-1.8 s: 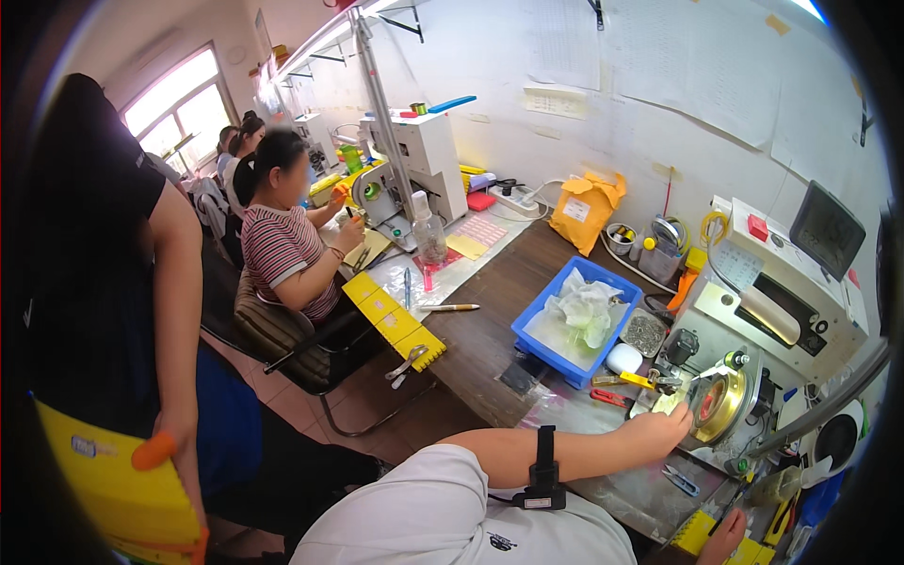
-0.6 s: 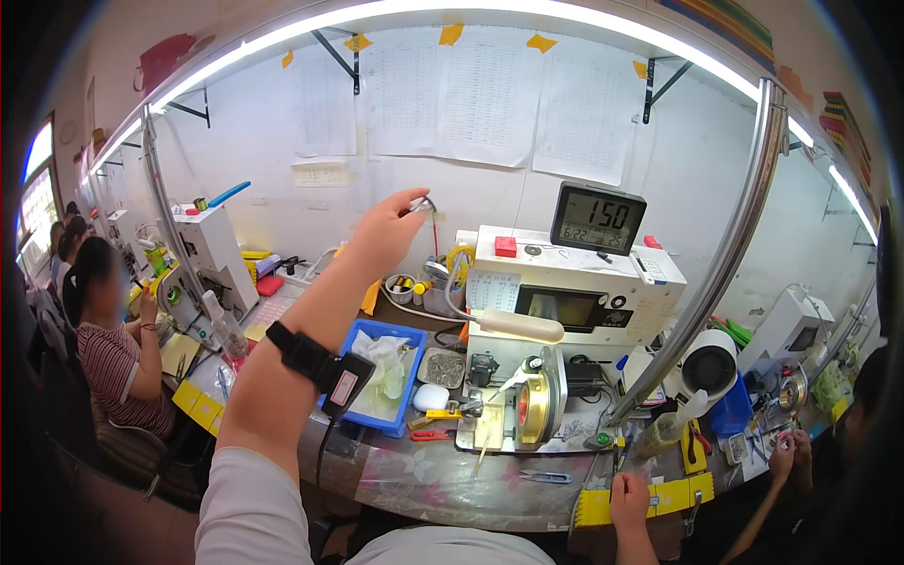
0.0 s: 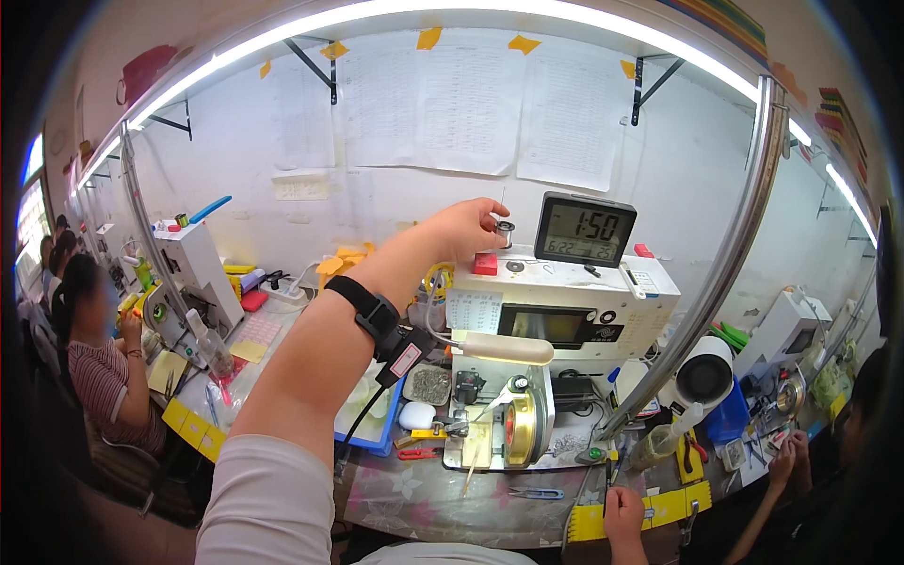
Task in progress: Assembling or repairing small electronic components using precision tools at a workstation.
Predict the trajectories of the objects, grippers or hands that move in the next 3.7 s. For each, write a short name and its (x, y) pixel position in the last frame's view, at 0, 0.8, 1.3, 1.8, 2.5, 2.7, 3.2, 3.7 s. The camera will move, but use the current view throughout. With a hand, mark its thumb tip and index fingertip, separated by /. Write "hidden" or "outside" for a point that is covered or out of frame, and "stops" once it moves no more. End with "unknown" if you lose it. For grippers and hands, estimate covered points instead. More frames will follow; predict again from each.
left hand: (505, 244)/(504, 218) (414, 261)/(415, 254) (468, 338)/(469, 338) (468, 324)/(475, 313) (395, 396)/(399, 388) (407, 446)/(410, 438) (476, 428)/(474, 419) (453, 441)/(454, 438)
right hand: (611, 495)/(612, 495) (627, 487)/(625, 490) (642, 492)/(640, 501) (646, 504)/(645, 510) (638, 496)/(630, 502) (636, 493)/(628, 498) (630, 496)/(625, 499) (616, 496)/(617, 498)

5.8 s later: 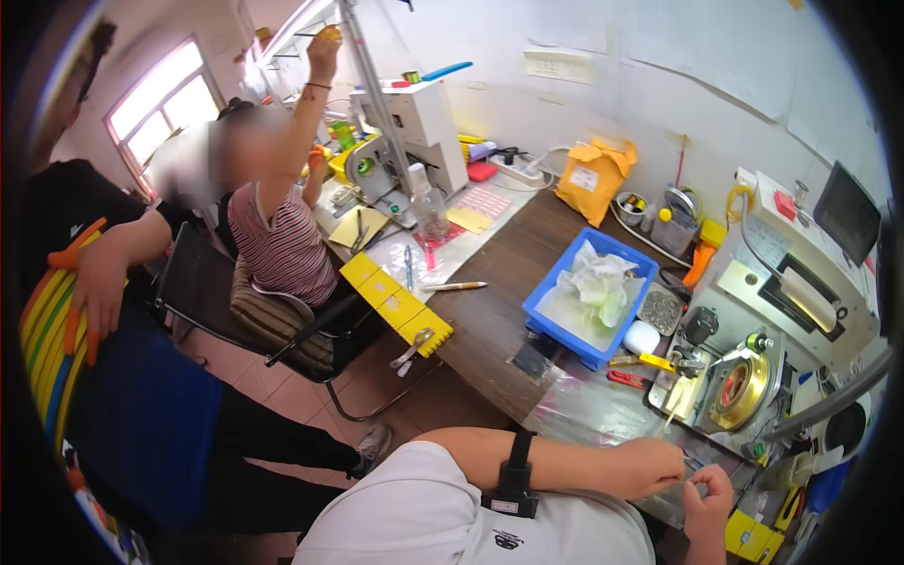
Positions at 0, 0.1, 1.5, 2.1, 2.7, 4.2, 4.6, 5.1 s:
left hand: (672, 486)/(671, 479) (673, 487)/(672, 480) (683, 448)/(686, 442) (656, 389)/(650, 384) (640, 380)/(635, 375) (616, 412)/(624, 406) (665, 499)/(670, 497) (692, 519)/(701, 517)
right hand: (687, 488)/(696, 488) (688, 487)/(696, 486) (690, 451)/(688, 451) (702, 374)/(697, 377) (694, 377)/(693, 380) outside (734, 559)/(735, 562) outside

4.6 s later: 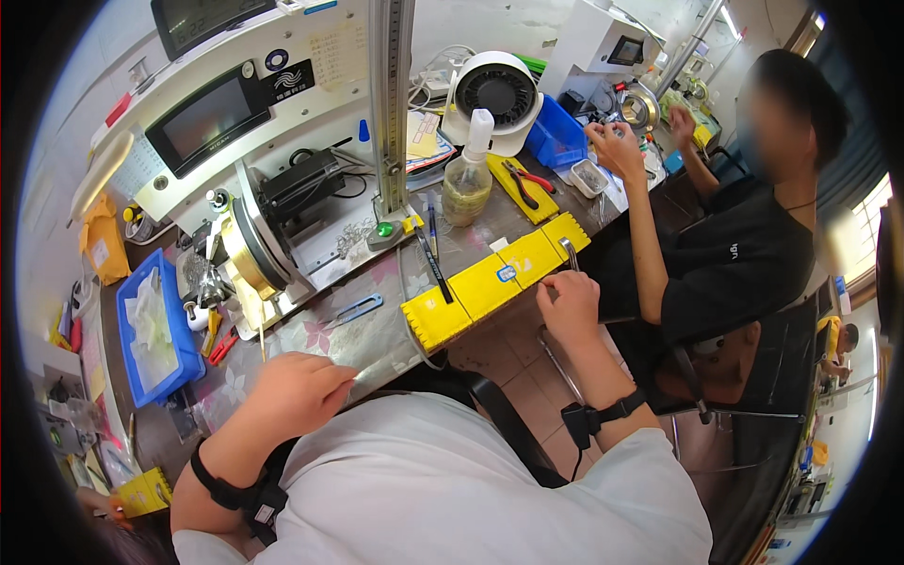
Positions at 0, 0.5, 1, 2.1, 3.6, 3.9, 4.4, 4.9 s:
left hand: (347, 385)/(348, 378) (418, 346)/(427, 332) (419, 344)/(425, 331) (425, 346)/(431, 330) (191, 309)/(198, 306) (321, 375)/(328, 366) (315, 400)/(316, 380) (364, 416)/(361, 375)
right hand: (544, 287)/(550, 287) (573, 289)/(574, 276) (573, 323)/(581, 319) (547, 294)/(553, 291) (481, 257)/(469, 236) (344, 331)/(334, 306) (329, 388)/(331, 371) outside

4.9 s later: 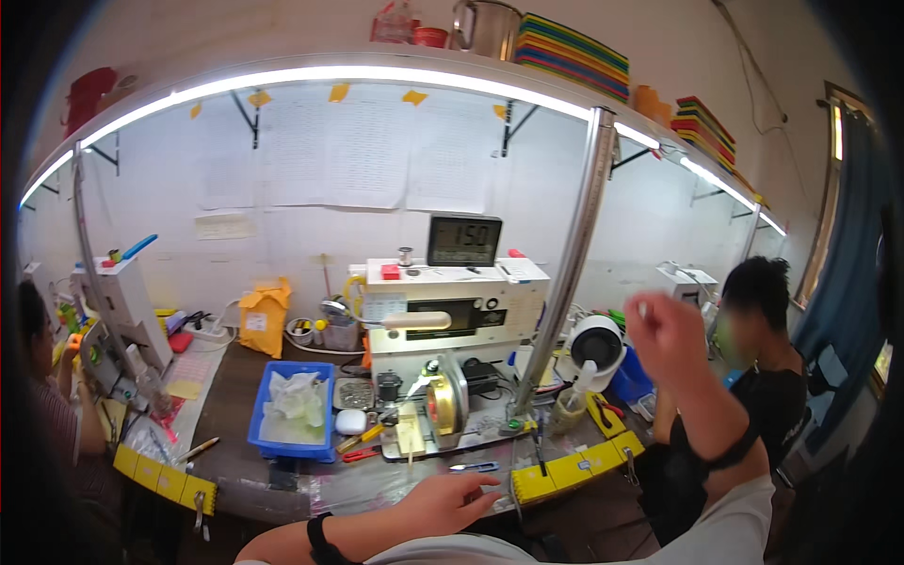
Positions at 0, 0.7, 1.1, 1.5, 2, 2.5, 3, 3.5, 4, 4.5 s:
left hand: (498, 502)/(499, 485) (468, 481)/(469, 478) (475, 495)/(477, 487) (469, 498)/(470, 493) (473, 496)/(474, 493) (477, 495)/(477, 490) (483, 463)/(482, 465) (402, 391)/(398, 386) (447, 424)/(454, 415) (425, 462)/(427, 462)
right hand: (628, 312)/(632, 309) (608, 134)/(609, 141) (617, 192)/(609, 195) (561, 374)/(556, 379) (542, 394)/(542, 403) (529, 401)/(523, 409) (471, 507)/(479, 500) (504, 385)/(503, 389) (453, 406)/(449, 404) (493, 409)/(493, 406)

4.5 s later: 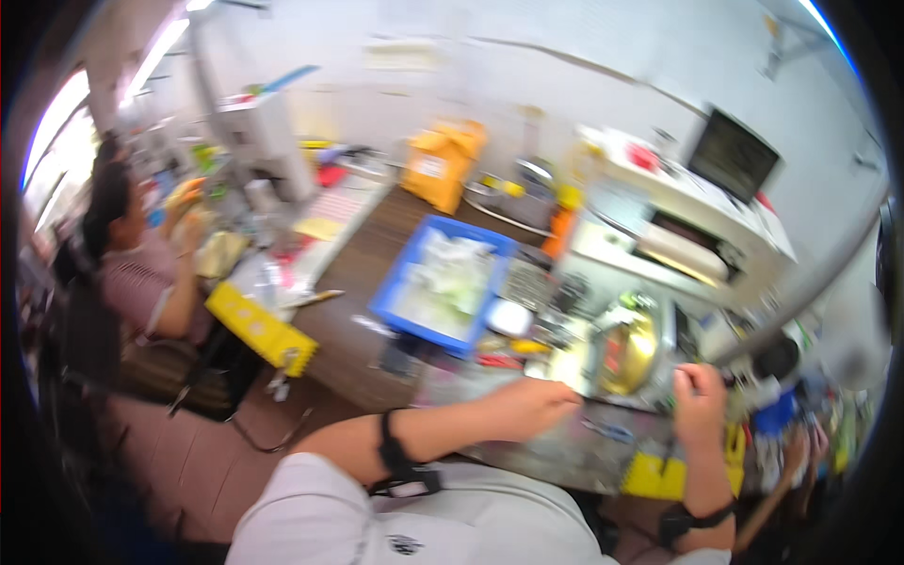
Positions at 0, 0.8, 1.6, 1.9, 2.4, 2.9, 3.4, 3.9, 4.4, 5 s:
left hand: (573, 411)/(574, 408) (583, 393)/(579, 395) (532, 329)/(531, 328) (534, 321)/(531, 319) (541, 306)/(568, 307) (569, 327)/(565, 324) (561, 382)/(557, 380) (582, 335)/(584, 330) (561, 399)/(549, 393) (559, 381)/(558, 379)
right hand: (673, 383)/(674, 379) (557, 470)/(557, 462) (560, 477)/(563, 468) (564, 475)/(567, 466) (574, 473)/(577, 464) (532, 454)/(535, 444) (583, 350)/(571, 352) (590, 328)/(580, 324) (580, 370)/(566, 371) (549, 424)/(548, 440)

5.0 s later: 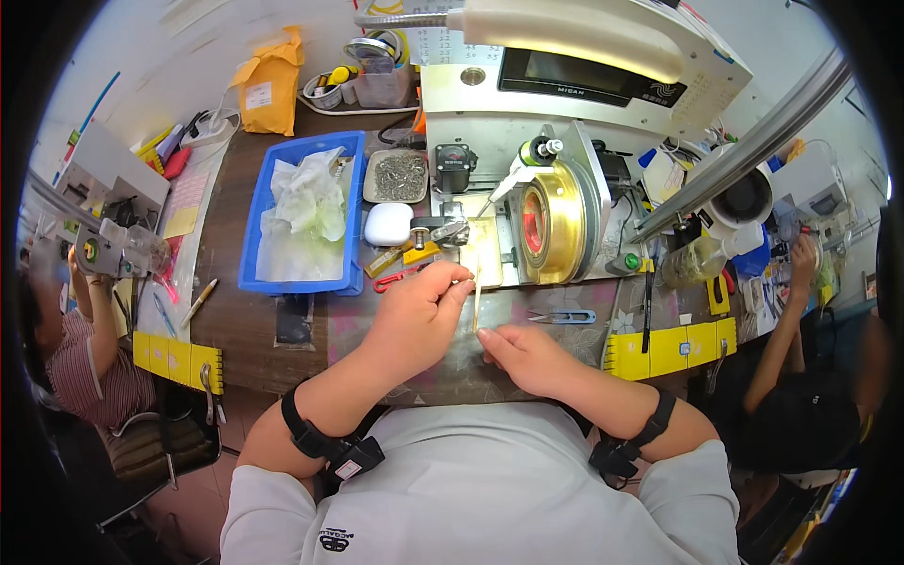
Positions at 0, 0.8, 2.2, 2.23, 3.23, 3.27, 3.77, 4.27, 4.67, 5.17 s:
thin wooden stick: (477, 302) (500, 303) (476, 278) stops
left hand: (465, 288)/(465, 284) (464, 283)/(463, 277) (431, 282)/(435, 278) (429, 281)/(433, 278) (408, 274)/(410, 272) (404, 278)/(407, 274) (414, 316)/(409, 312) (408, 333)/(402, 327) (429, 334)/(428, 334) (430, 343)/(430, 342)
right hand: (480, 340)/(490, 355) (498, 348)/(515, 366) (481, 359)/(491, 378) (480, 360)/(490, 377) (546, 376)/(553, 385) (548, 374)/(554, 382) (577, 382)/(579, 386) (547, 376)/(551, 377) (556, 382)/(560, 378) (561, 382)/(563, 376)

